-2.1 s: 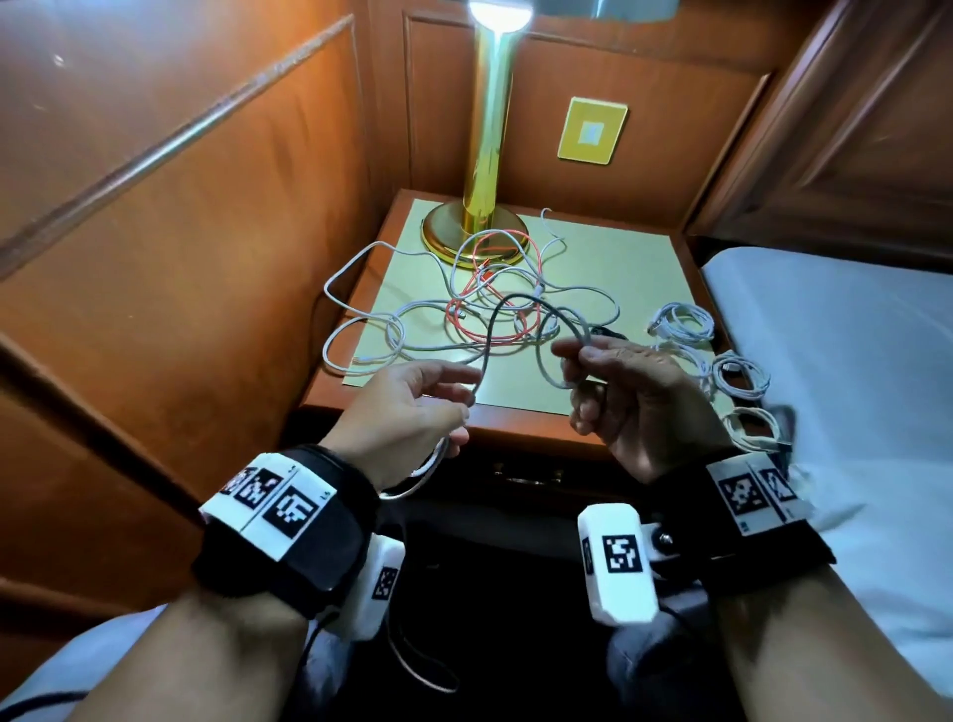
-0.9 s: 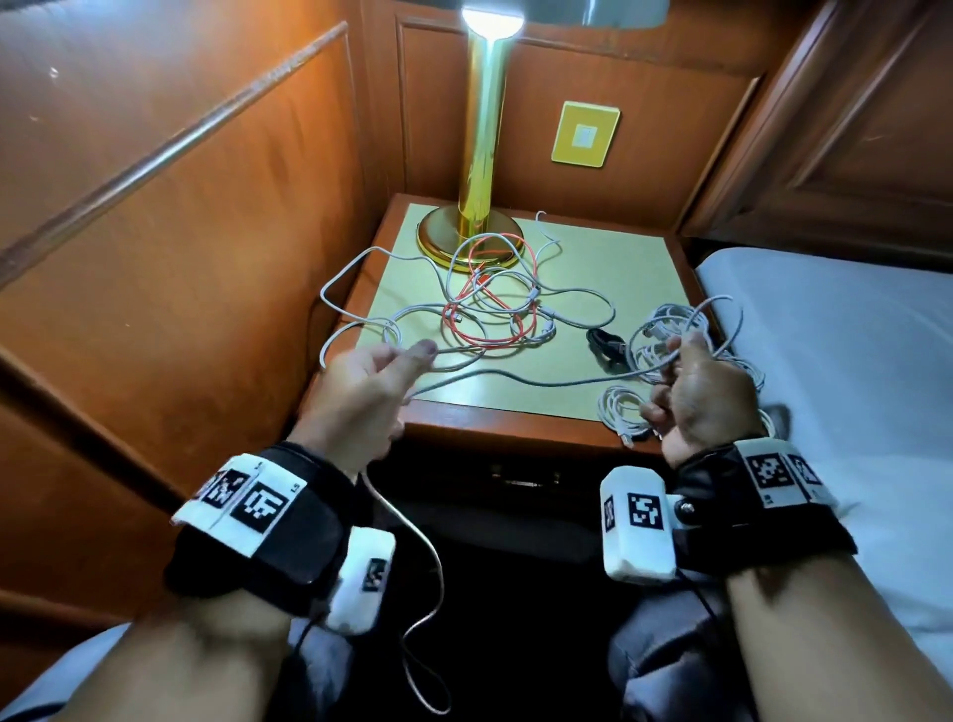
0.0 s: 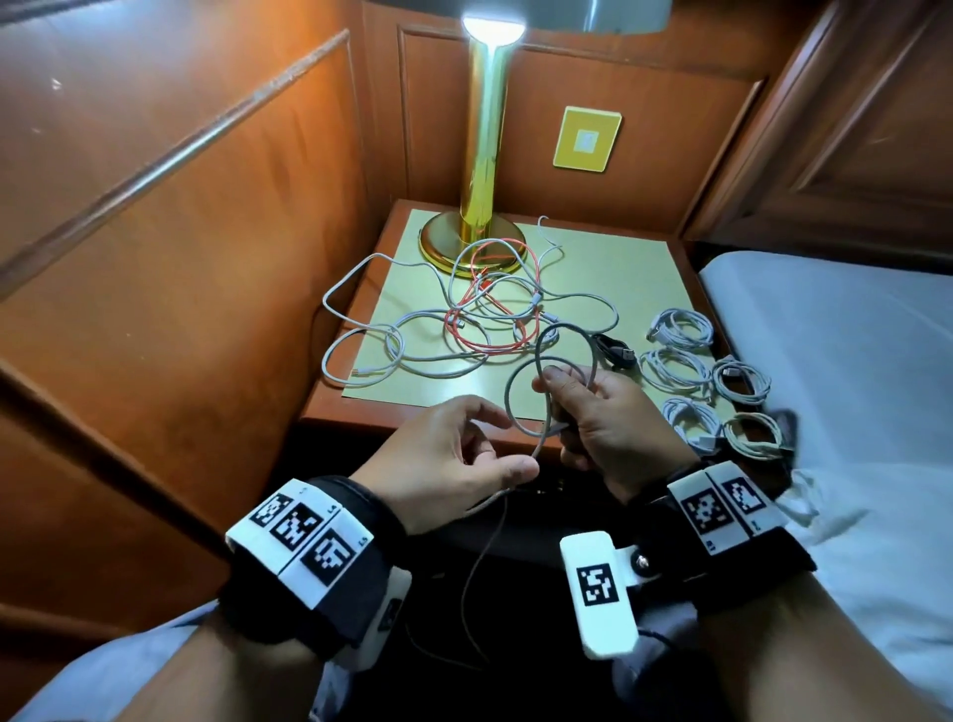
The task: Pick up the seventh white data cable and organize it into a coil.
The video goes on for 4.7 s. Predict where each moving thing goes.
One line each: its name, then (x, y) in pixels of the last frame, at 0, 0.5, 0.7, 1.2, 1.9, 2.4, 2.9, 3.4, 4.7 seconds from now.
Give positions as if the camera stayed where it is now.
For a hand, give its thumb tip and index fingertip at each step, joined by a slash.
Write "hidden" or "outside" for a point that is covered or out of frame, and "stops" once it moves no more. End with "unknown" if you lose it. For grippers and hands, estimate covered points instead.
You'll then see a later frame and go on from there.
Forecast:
white data cable: (545, 390) (533, 354) (520, 363) (511, 355) (504, 459) (513, 415) (554, 377) (569, 341) (492, 454)
left hand: (534, 461)/(517, 428) (458, 376)/(448, 412) (413, 378)/(425, 388) (499, 443)/(497, 456) (475, 459)/(492, 448) (474, 449)/(491, 421) (488, 462)/(460, 456) (483, 397)/(489, 410) (475, 378)/(458, 399)
right hand: (546, 366)/(538, 391) (555, 356)/(560, 375) (580, 354)/(568, 388) (549, 364)/(535, 390) (503, 412)/(536, 469) (554, 358)/(589, 404) (605, 328)/(630, 377) (637, 324)/(643, 373) (505, 392)/(539, 433)

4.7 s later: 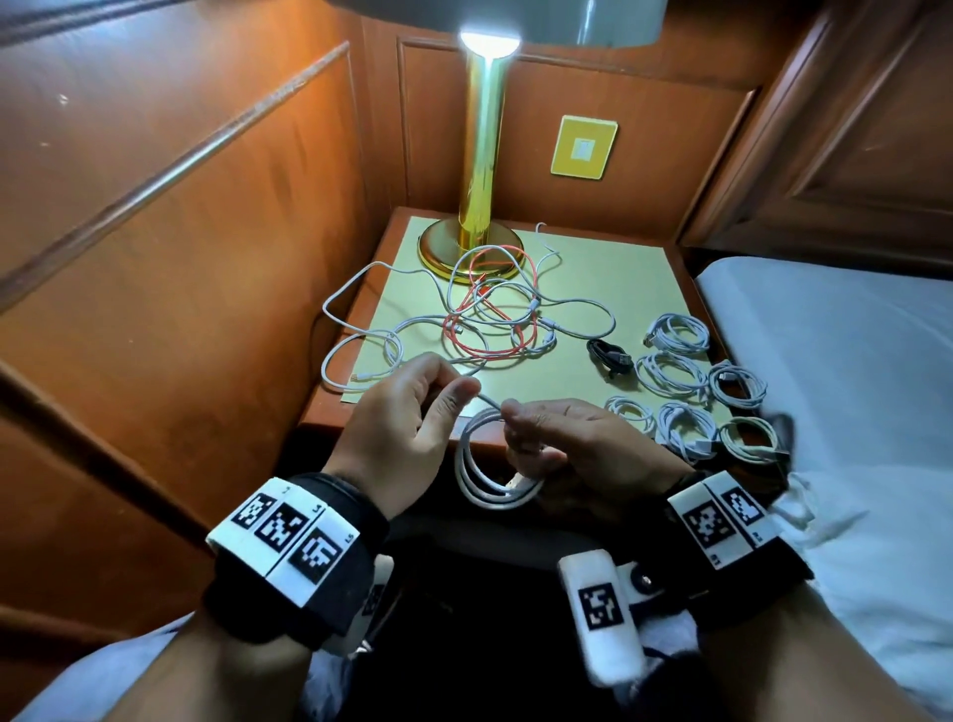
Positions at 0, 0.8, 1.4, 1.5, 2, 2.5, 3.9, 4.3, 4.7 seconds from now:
white data cable: (488, 459) (548, 357) (508, 421) (507, 450) (521, 431) (517, 457) (498, 400) (490, 401) (490, 391)
left hand: (472, 383)/(455, 404) (497, 434)/(500, 431) (511, 422)/(472, 408) (519, 426)/(471, 403) (489, 417)/(489, 411) (477, 399)/(481, 393) (454, 383)/(447, 390) (449, 364)/(463, 381) (482, 392)/(474, 393)
right hand: (501, 396)/(534, 438) (617, 320)/(606, 364) (523, 382)/(518, 436) (516, 395)/(507, 446) (531, 382)/(519, 432) (520, 378)/(547, 431) (535, 367)/(526, 390) (520, 374)/(513, 397) (521, 366)/(510, 385)

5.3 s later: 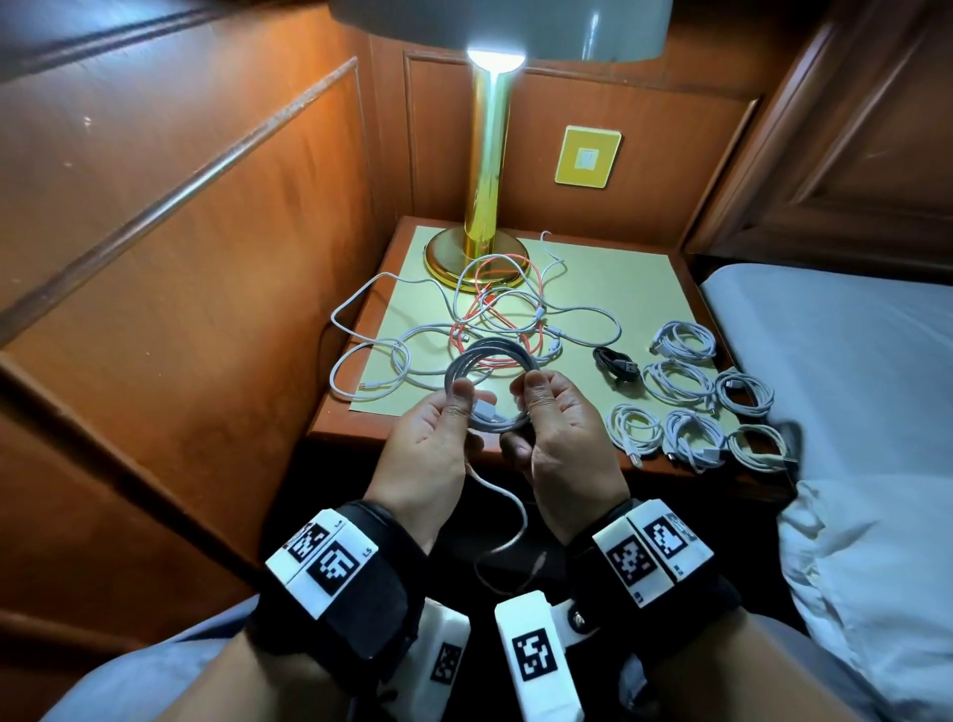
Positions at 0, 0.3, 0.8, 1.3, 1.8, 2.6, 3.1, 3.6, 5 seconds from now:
white data cable: (491, 387) (452, 384) (421, 367) (484, 456) (434, 411) (483, 435) (474, 415) (487, 443) (472, 432)
left hand: (471, 371)/(495, 396) (416, 366)/(447, 394) (380, 350)/(400, 365) (467, 418)/(457, 446) (396, 359)/(396, 385) (462, 389)/(471, 414) (452, 375)/(459, 402) (466, 395)/(476, 421) (443, 391)/(435, 417)
right hand: (528, 372)/(514, 394) (485, 393)/(470, 410) (448, 513)/(436, 486) (550, 414)/(554, 413) (581, 449)/(544, 420) (517, 407)/(505, 390) (541, 408)/(535, 396) (538, 398)/(503, 400) (555, 353)/(557, 394)

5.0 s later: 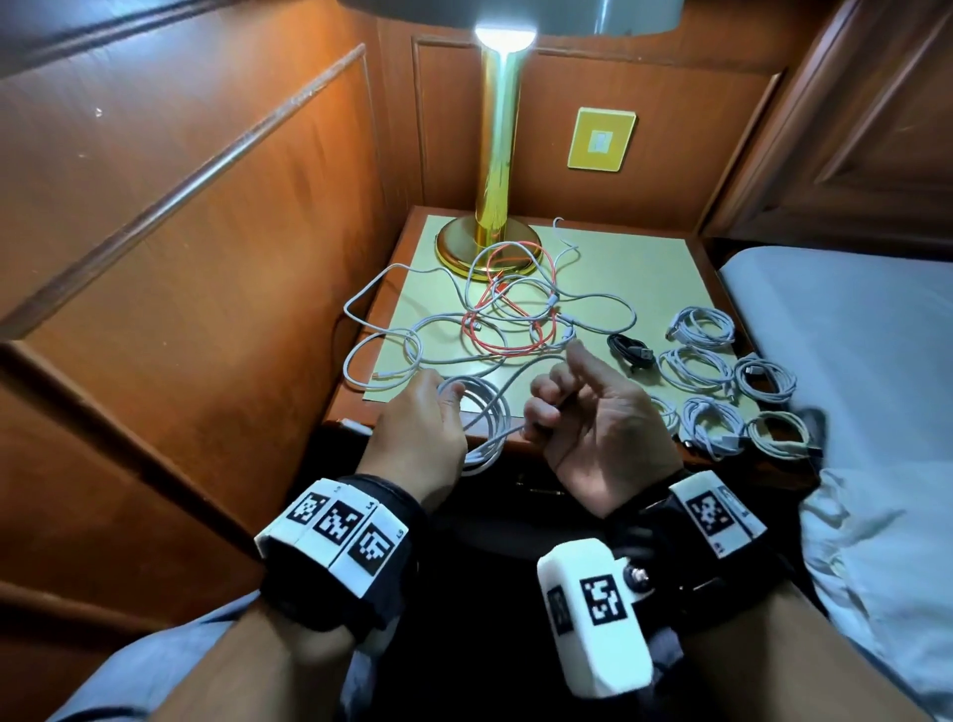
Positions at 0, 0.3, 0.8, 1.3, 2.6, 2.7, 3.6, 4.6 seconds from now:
white data cable: (484, 420) (476, 410) (467, 407) (464, 405) (500, 429) (500, 429) (502, 432) (520, 430)
left hand: (454, 380)/(447, 405) (444, 370)/(437, 395) (436, 369)/(430, 386) (433, 362)/(427, 379) (483, 392)/(479, 395) (483, 393)/(479, 385) (488, 380)/(492, 426) (500, 398)/(506, 418)
right hand: (568, 339)/(570, 381) (593, 329)/(590, 374) (607, 321)/(618, 373) (631, 336)/(634, 360) (540, 404)/(502, 398) (535, 403)/(505, 410) (514, 422)/(505, 395) (549, 369)/(567, 375)

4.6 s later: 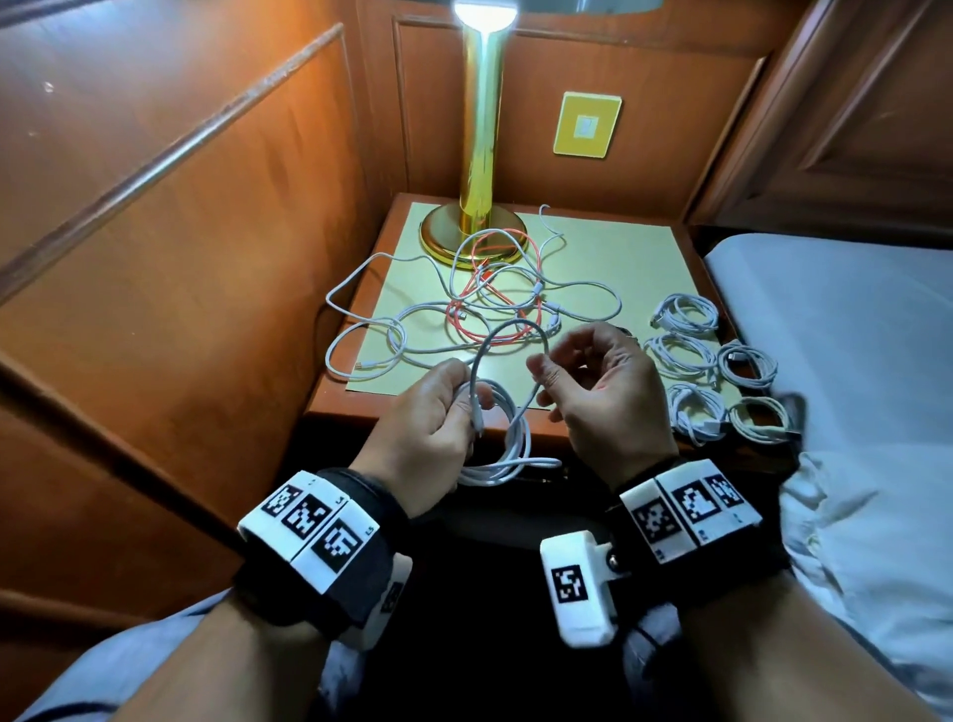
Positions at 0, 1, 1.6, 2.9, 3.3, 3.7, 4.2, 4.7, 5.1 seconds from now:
white data cable: (502, 417) (500, 403) (510, 399) (513, 398) (510, 419) (516, 445) (494, 395) (500, 408) (495, 399)
left hand: (482, 385)/(488, 405) (473, 368)/(481, 351) (395, 333)/(407, 351) (431, 362)/(449, 373) (478, 378)/(471, 338) (501, 410)/(498, 419) (461, 366)/(474, 378) (470, 364)/(476, 365) (436, 348)/(443, 360)
right hand: (531, 356)/(549, 361) (522, 374)/(490, 356) (528, 366)/(508, 348) (527, 366)/(517, 328) (515, 366)/(502, 369) (514, 350)/(522, 390) (500, 359)/(509, 352) (517, 378)/(490, 364) (520, 371)/(492, 361)

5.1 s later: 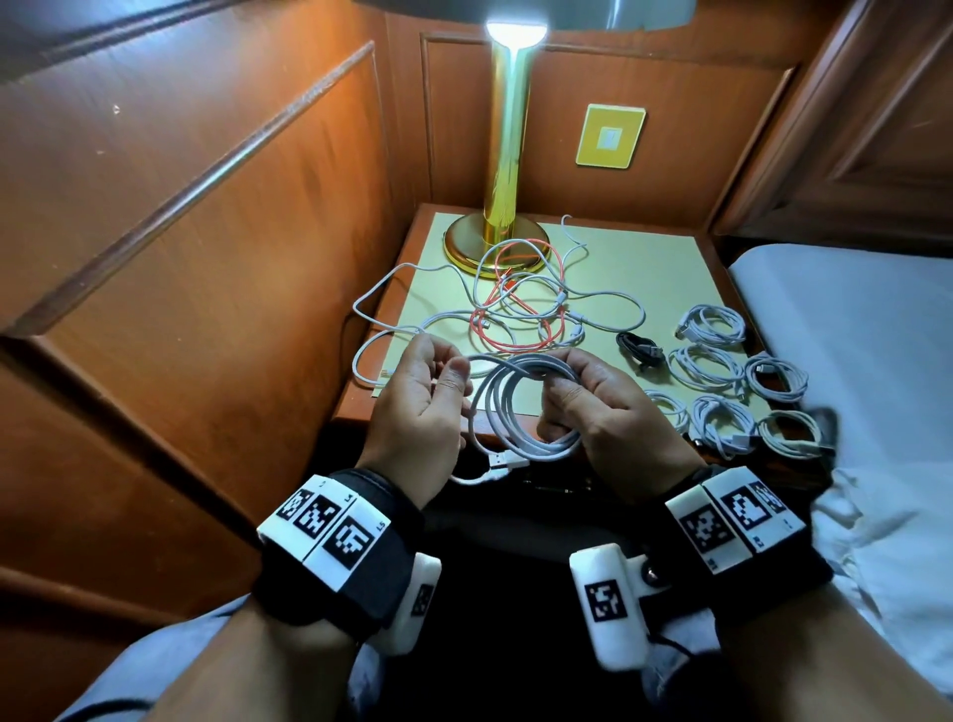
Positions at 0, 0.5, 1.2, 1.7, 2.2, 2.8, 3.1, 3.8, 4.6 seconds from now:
white data cable: (524, 408) (543, 385) (529, 385) (529, 390) (512, 393) (534, 383) (540, 383) (533, 381) (515, 365)
left hand: (468, 357)/(473, 369) (516, 379)/(515, 386) (512, 390)/(519, 380) (497, 397)/(510, 366) (497, 429)/(492, 356) (503, 401)/(483, 386) (499, 395)/(501, 399) (510, 407)/(504, 369) (488, 375)/(482, 368)
right hand: (549, 381)/(521, 371) (573, 366)/(552, 349) (554, 377)/(537, 365) (547, 376)/(538, 363) (532, 376)/(527, 364) (558, 356)/(555, 365) (564, 360)/(555, 374) (557, 356)/(535, 374) (532, 361)/(536, 321)

